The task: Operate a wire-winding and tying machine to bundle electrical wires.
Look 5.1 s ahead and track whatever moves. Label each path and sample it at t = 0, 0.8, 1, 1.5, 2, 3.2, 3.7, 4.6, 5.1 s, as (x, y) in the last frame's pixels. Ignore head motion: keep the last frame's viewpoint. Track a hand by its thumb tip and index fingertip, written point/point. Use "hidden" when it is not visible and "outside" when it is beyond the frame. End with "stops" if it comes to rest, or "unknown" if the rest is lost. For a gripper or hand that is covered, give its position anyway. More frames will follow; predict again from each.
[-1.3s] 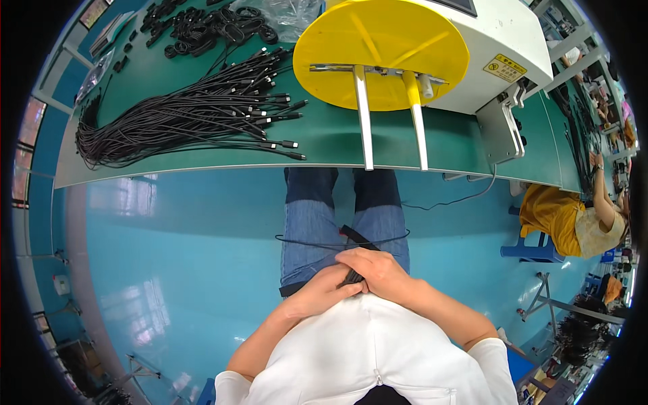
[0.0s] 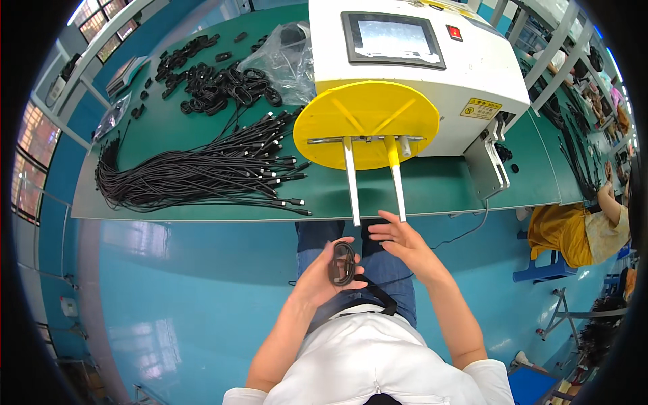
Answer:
coiled black cable: (342, 264) (347, 266) (360, 251) (356, 244) (357, 245) (362, 237) (360, 246) (345, 240) (334, 245)
left hand: (335, 242)/(352, 238) (332, 232)/(364, 238) (354, 248)/(353, 237) (358, 265)/(352, 254) (357, 263)/(355, 261) (356, 258)/(349, 253) (362, 270)/(361, 263) (341, 257)/(330, 255) (320, 249)/(314, 225)
right hand: (383, 243)/(379, 211) (361, 250)/(350, 238) (360, 243)/(353, 230) (354, 248)/(352, 227) (356, 250)/(354, 226) (361, 240)/(360, 210) (358, 248)/(354, 217) (348, 235)/(342, 208) (342, 234)/(325, 216)

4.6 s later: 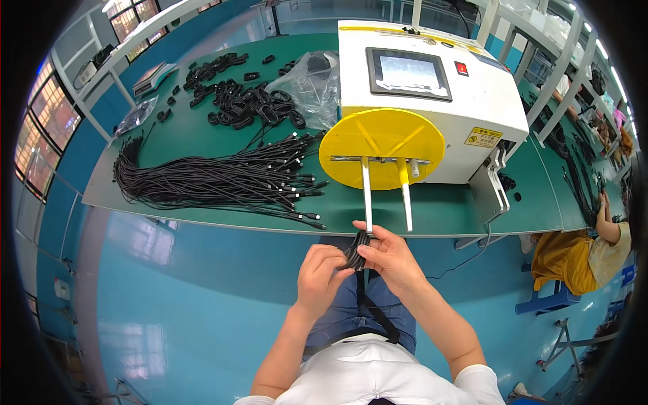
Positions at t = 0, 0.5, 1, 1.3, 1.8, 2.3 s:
coiled black cable: (356, 252) (345, 258) (345, 243) (331, 240) (330, 235) (328, 240)
left hand: (352, 267)/(341, 265) (332, 260)/(328, 238) (331, 254)/(326, 241) (340, 262)/(328, 250) (338, 259)/(326, 241) (316, 243)/(310, 221)
right hand: (360, 248)/(355, 224) (354, 246)/(340, 231) (349, 231)/(335, 224) (340, 225)/(332, 219) (337, 249)/(333, 231) (330, 255)/(325, 240)

